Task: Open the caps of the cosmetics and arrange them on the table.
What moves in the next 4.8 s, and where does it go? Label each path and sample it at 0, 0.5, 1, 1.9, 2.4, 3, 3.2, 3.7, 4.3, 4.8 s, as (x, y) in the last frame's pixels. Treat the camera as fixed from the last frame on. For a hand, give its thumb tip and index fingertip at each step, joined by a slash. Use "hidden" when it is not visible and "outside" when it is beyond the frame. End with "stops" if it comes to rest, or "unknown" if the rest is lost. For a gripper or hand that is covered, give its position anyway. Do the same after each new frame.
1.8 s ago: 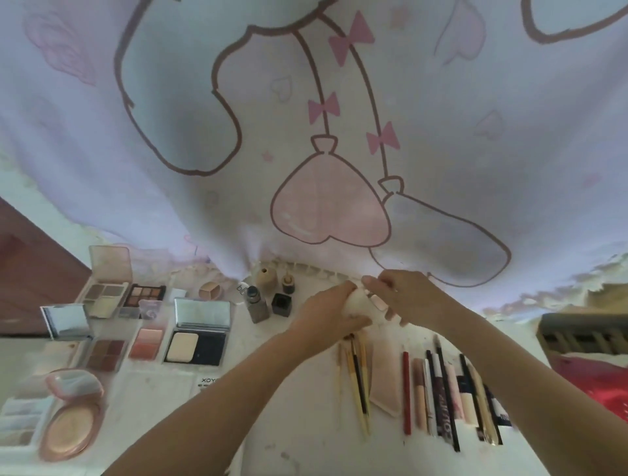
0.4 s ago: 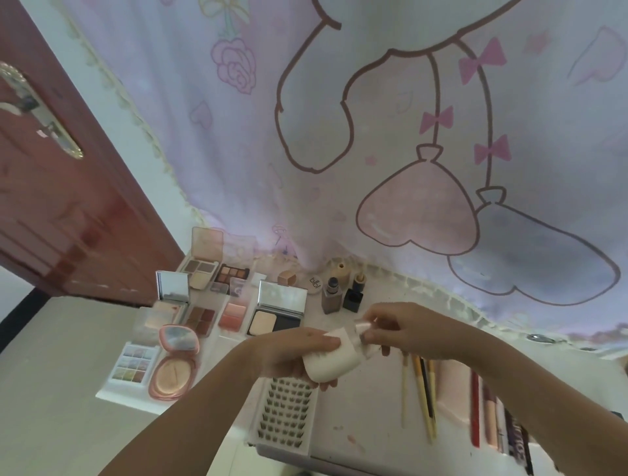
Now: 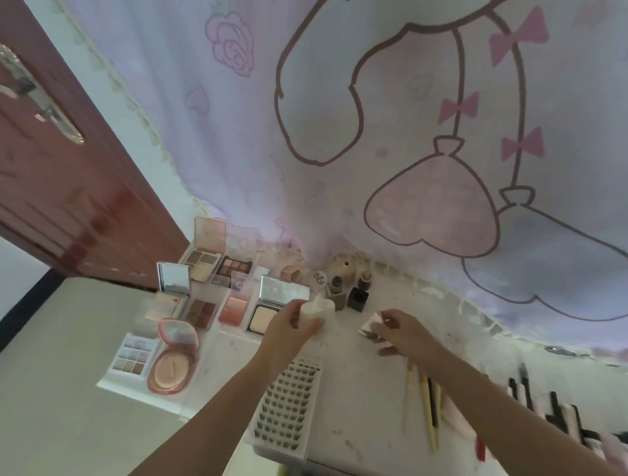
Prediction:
shiny white bottle cap: (372, 327) (346, 325) stops
flat pink bottle: (455, 412) (455, 412) (455, 412) (450, 340) (355, 357) (342, 384) (349, 378) (343, 377) (337, 375) (337, 375)
square pink cap: (467, 353) (467, 353) (467, 353) (466, 323) (376, 342) (388, 366) (380, 358) (373, 353) stops
thin yellow brush: (407, 393) (407, 393) (407, 393) (407, 393) (407, 393) (407, 393) (407, 393) (407, 393) (413, 361) (381, 369)
large fluffy yellow brush: (439, 402) (439, 402) (439, 402) (439, 402) (439, 402) (439, 402) (439, 402) (441, 384) (443, 365) (413, 375)
left hand: (322, 319)/(318, 309) (328, 324)/(320, 315) (430, 379)/(427, 362) (447, 347)/(440, 328) (365, 369)/(366, 348) (341, 370)/(338, 358) (352, 363)/(341, 348) (355, 385)/(349, 360) (407, 378)/(395, 380) (372, 383)/(367, 383)
right hand: (370, 324)/(371, 320) (348, 320)/(353, 320) (477, 347)/(468, 344) (459, 313)/(463, 333) (364, 322)/(360, 331) (381, 359)/(383, 355) (374, 352)/(379, 349) (404, 337)/(402, 334) (428, 372)/(440, 391) (403, 385)/(410, 400)

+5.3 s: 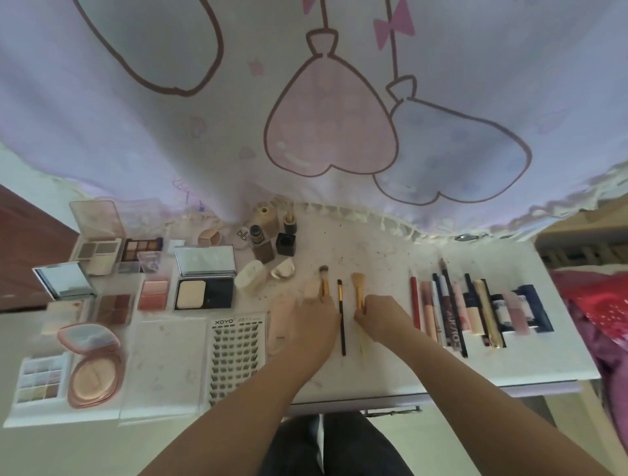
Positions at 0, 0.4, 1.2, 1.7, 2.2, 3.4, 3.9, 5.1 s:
yellow brush with dark bristles: (325, 290) (334, 304) (355, 314) stops
large fluffy yellow brush: (360, 302) (358, 305) (380, 301) stops
red lip pencil: (415, 302) (415, 302) (415, 302) (430, 297) (408, 304) (358, 298) (357, 334) (357, 334)
small red pencil cap: (413, 284) (413, 284) (413, 284) (427, 283) (413, 292) (381, 304) stops
peach cosmetic tube: (430, 321) (430, 321) (430, 321) (430, 321) (430, 321) hidden hidden (413, 312)
left hand: (329, 307)/(326, 305) (330, 322)/(327, 324) (413, 314)/(402, 317) (422, 302)/(410, 306) (404, 306)/(402, 313) (370, 311)/(361, 309) (427, 307)/(418, 306) (419, 303)/(424, 324)
right hand: (358, 309)/(364, 318) (356, 311)/(363, 319) (440, 295)/(437, 301) (425, 271)/(426, 282) (408, 280)/(416, 295) (376, 298)/(383, 302) (432, 272)/(424, 276) (421, 275)/(424, 305)

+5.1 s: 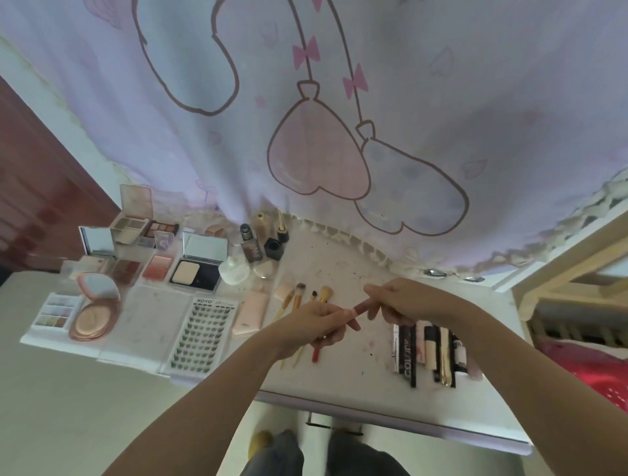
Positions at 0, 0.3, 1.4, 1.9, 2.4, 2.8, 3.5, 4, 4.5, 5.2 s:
peach cosmetic tube: (347, 316) (339, 314) (311, 300) (305, 248) (312, 248) stops
brown-capped applicator wand: (364, 306) (355, 307) (363, 278) (334, 243) (328, 243) stops
silver-white mascara tube: (395, 353) (395, 353) (395, 353) (395, 353) (395, 353) (395, 353) (384, 327) (351, 307) (339, 308) (278, 295)
silver-capped mascara wand: (395, 332) (395, 332) (395, 332) (395, 332) (395, 332) (395, 332) (389, 318) (366, 297) (357, 306) (366, 280)
left hand: (355, 310)/(358, 331) (345, 309)/(348, 331) (314, 296)/(322, 298) (307, 246)/(307, 242) (313, 247)/(311, 245) (319, 269)/(313, 259) (385, 325)/(376, 326) (348, 308)/(349, 323) (342, 306)/(341, 319) (291, 290)/(292, 305)
right hand: (362, 286)/(363, 314) (353, 291)/(350, 307) (376, 284)/(361, 292) (326, 253)/(327, 249) (322, 249)/(322, 247) (354, 266)/(355, 262) (379, 298)/(395, 315) (357, 294)/(352, 297) (348, 291)/(354, 314) (380, 280)/(371, 285)

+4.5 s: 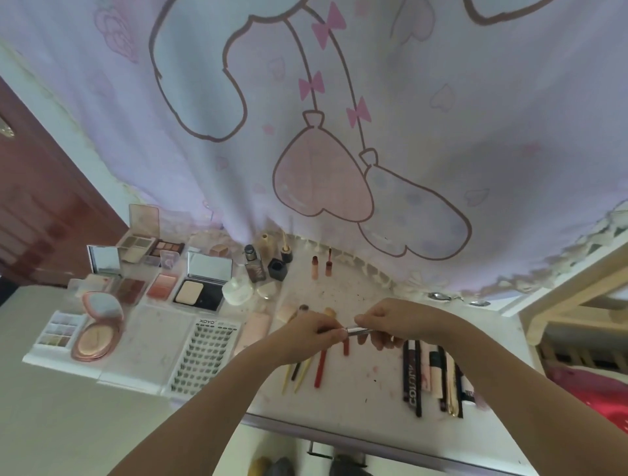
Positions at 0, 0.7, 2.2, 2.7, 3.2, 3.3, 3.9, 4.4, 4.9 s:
silver-white mascara tube: (342, 333) (281, 319) (326, 283) stops
silver-capped mascara wand: (360, 331) (369, 303) (344, 278) stops
slim black eyeliner pen: (405, 373) (405, 373) (405, 373) (405, 373) (405, 373) (407, 342) (382, 332) (337, 369) (358, 332)
black eyeliner cap: (405, 349) (405, 349) (405, 349) (405, 349) (405, 349) (411, 321) (402, 307) (400, 310) (368, 336)
left hand: (345, 330)/(344, 344) (294, 313)/(294, 329) (329, 283)/(328, 278) (323, 287)/(317, 272) (409, 349)/(394, 347) (406, 348)/(391, 345) (382, 333)/(381, 338) (339, 357)/(343, 368) (348, 342)/(344, 343)
right hand: (351, 316)/(357, 339) (383, 305)/(375, 309) (342, 286)/(340, 284) (344, 289)/(346, 277) (411, 320)/(406, 323) (410, 322)/(403, 326) (382, 307)/(382, 322) (401, 302)/(396, 311) (369, 338)/(376, 340)

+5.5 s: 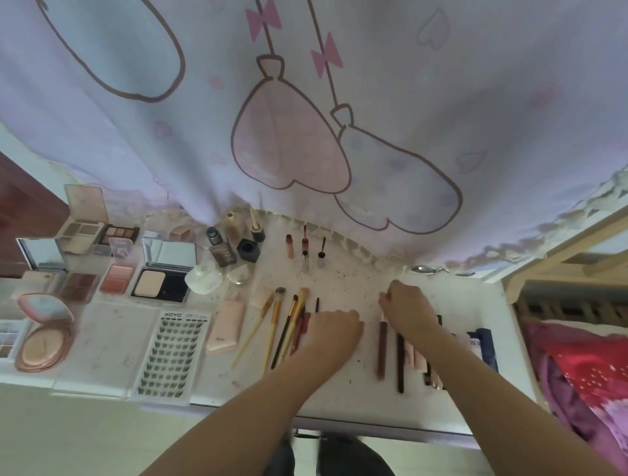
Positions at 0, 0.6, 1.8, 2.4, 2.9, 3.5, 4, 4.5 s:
dark red lip gloss tube: (382, 350) (359, 330) (351, 354) (330, 361) (363, 346) (336, 338) (360, 339) (360, 339)
white-handled lip gloss wand: (383, 314) (373, 313) (383, 356) (409, 354) (405, 365) (356, 354) (380, 337) (380, 337)
long black eyebrow pencil: (400, 361) (400, 361) (400, 361) (400, 361) (400, 361) (400, 361) (409, 343) (391, 345)
left hand: (356, 317)/(345, 317) (362, 331)/(351, 341) (348, 338)/(338, 339) (316, 343)/(314, 344) (356, 335)/(342, 343) (337, 324)/(321, 319) (394, 322)/(386, 316) (383, 311)/(371, 323)
right hand: (385, 288)/(391, 295) (358, 296)/(366, 306) (366, 310)/(369, 315) (399, 305)/(399, 310) (393, 350)/(383, 345) (349, 346)/(356, 354) (404, 283)/(412, 292) (387, 280)/(390, 289)

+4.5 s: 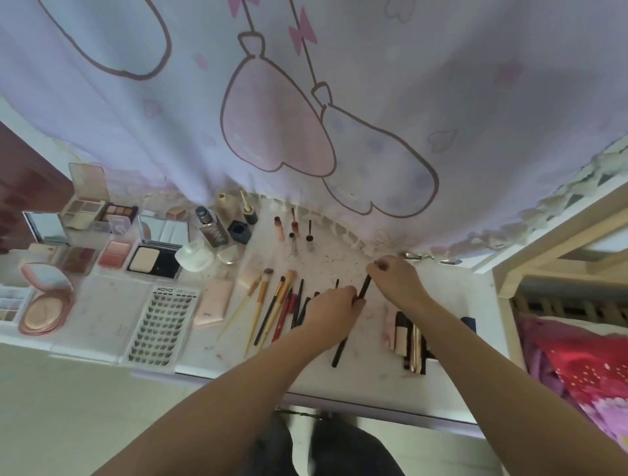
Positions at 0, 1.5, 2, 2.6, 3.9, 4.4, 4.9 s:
long black eyebrow pencil: (352, 319) (331, 346) stops
slim pale pink cosmetic tube: (391, 330) hidden (375, 299) (367, 305) (360, 280) (362, 268) (364, 270)
slim pale pink cap: (391, 310) hidden (384, 290) (384, 297) (384, 281) (380, 274) (379, 274)
left hand: (364, 294)/(351, 306) (392, 321)/(378, 312) (375, 302)/(359, 301) (367, 305)/(351, 316) (362, 282)/(363, 277) (366, 267)/(363, 264) (368, 271)/(365, 261)
right hand: (370, 264)/(374, 274) (385, 293)/(393, 292) (375, 276)/(381, 294) (377, 296)/(376, 304) (382, 275)/(382, 278) (380, 271)/(380, 275) (379, 272)/(380, 267)

